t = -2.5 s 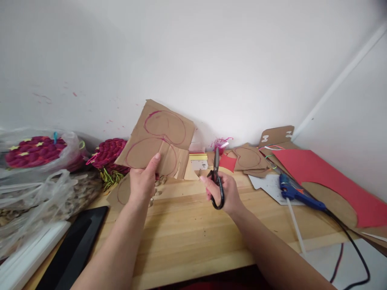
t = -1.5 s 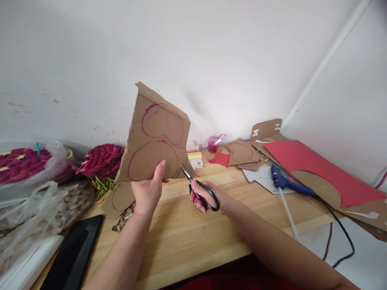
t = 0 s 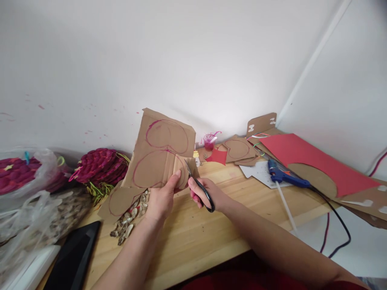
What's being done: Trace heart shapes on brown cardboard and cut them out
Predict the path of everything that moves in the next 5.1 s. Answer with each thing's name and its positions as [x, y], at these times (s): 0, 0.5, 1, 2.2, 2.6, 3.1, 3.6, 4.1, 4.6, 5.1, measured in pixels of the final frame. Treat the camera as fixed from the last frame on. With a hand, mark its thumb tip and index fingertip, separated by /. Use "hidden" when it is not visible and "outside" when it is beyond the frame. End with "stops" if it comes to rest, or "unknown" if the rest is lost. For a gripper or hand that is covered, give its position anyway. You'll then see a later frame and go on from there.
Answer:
black-handled scissors: [199, 186] [201, 185] [200, 187] [206, 174] [201, 182] [194, 190] [196, 188] [192, 192] [195, 191] [197, 190]
brown cardboard with thick pink heart outline: [162, 151] [167, 152] [169, 152] [166, 181] [148, 143] [157, 146] [160, 147] [154, 150] [162, 153] [168, 156]
left hand: [182, 172]/[176, 164] [185, 175]/[182, 170] [183, 172]/[183, 170] [144, 166]/[143, 162] [135, 156]/[130, 154] [152, 160]/[143, 158] [157, 162]/[145, 157] [161, 163]/[157, 162] [174, 168]/[168, 168] [178, 169]/[172, 167]
right hand: [185, 179]/[194, 196] [187, 177]/[196, 192] [184, 181]/[196, 194] [194, 181]/[204, 181] [185, 184]/[197, 187] [180, 193]/[192, 196] [182, 188]/[194, 197] [178, 196]/[197, 200] [181, 188]/[193, 201] [184, 182]/[192, 202]

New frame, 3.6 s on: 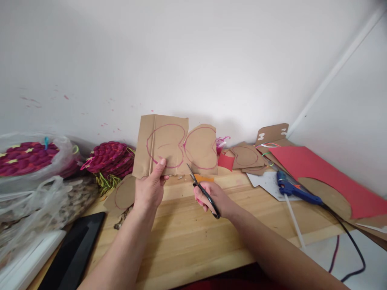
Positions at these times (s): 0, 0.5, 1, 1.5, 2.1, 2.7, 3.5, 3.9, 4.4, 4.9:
brown cardboard with thick pink heart outline: [171, 146] [166, 148] [173, 152] [178, 156] [176, 157] [179, 158] stops
left hand: [168, 160]/[156, 155] [172, 162]/[167, 161] [184, 168]/[177, 168] [188, 169]/[180, 167] [186, 169]/[179, 166] [190, 173]/[186, 171] [192, 174]/[187, 171] [192, 174]/[189, 174] [193, 174]/[190, 173] [192, 174]/[188, 171]
right hand: [190, 189]/[199, 200] [185, 196]/[202, 203] [189, 189]/[198, 204] [192, 184]/[198, 205] [197, 179]/[197, 204] [199, 176]/[196, 200] stops

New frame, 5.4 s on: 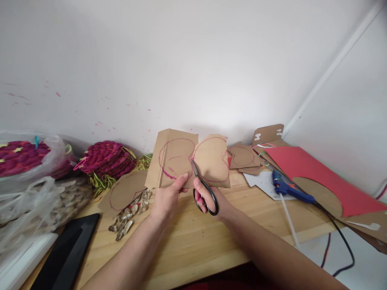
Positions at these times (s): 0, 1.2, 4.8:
black-handled scissors: [203, 188] [215, 175] [206, 177]
brown cardboard with thick pink heart outline: [177, 159] [162, 153] [162, 169]
left hand: [189, 174]/[185, 171] [172, 165]/[167, 160] [170, 164]/[178, 174]
right hand: [195, 177]/[198, 201] [203, 169]/[206, 182] [203, 169]/[196, 181]

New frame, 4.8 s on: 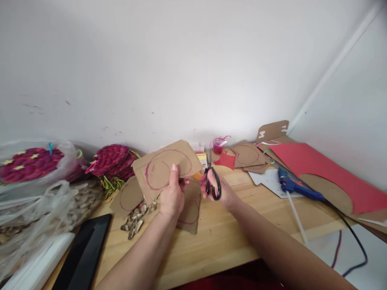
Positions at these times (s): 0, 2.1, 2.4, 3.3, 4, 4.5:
black-handled scissors: [210, 176] [199, 183] [198, 187] [196, 186] [203, 184] [199, 187]
brown cardboard with thick pink heart outline: [167, 169] [159, 167] [160, 165] hidden [166, 165] [164, 166]
left hand: [175, 164]/[183, 174] [174, 168]/[176, 172] [175, 165]/[171, 163] unknown
right hand: [207, 168]/[201, 180] [184, 181]/[197, 193] [189, 176]/[191, 196] [190, 176]/[189, 200] [194, 172]/[195, 194] [185, 181]/[195, 198]

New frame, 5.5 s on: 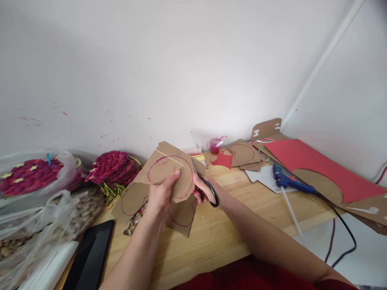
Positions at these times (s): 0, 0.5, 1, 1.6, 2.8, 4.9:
black-handled scissors: [204, 184] [202, 184] [202, 181] [199, 190] [223, 199] [243, 214]
brown cardboard with thick pink heart outline: [171, 173] [169, 172] [170, 173] [164, 170] [188, 189] [205, 225]
left hand: [180, 170]/[171, 163] [178, 170]/[170, 163] [181, 172]/[173, 165] [171, 167]/[167, 164] [196, 189]/[193, 179] [211, 231]/[213, 203]
right hand: [193, 173]/[195, 193] [189, 178]/[202, 195] [189, 177]/[199, 190] [193, 177]/[191, 199] [213, 196]/[224, 212] [230, 221]/[255, 223]

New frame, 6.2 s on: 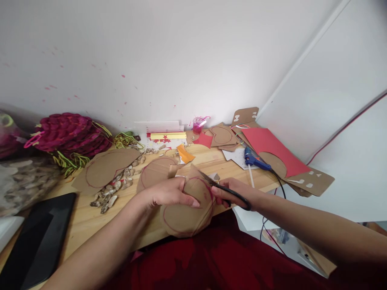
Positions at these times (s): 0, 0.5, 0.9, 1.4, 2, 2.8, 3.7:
black-handled scissors: [223, 188] [223, 195] [223, 194] [219, 191] [216, 194] [224, 190] [240, 187]
brown cardboard with thick pink heart outline: [187, 205] [186, 209] [186, 211] [186, 215] [182, 216] [194, 189] [209, 188]
curved white and orange cardboard offcut: hidden hidden hidden [184, 161] [184, 161] [184, 161] [196, 159]
left hand: [200, 207]/[204, 202] [199, 213]/[205, 205] [198, 216]/[205, 206] [200, 219]/[205, 209] [193, 222]/[198, 214] [203, 183]/[202, 171] [191, 161]/[195, 159]
right hand: [208, 191]/[219, 202] [207, 199]/[224, 200] [210, 200]/[227, 203] [205, 203]/[223, 195] [207, 205]/[226, 197] [211, 194]/[214, 200] [225, 190]/[228, 191]

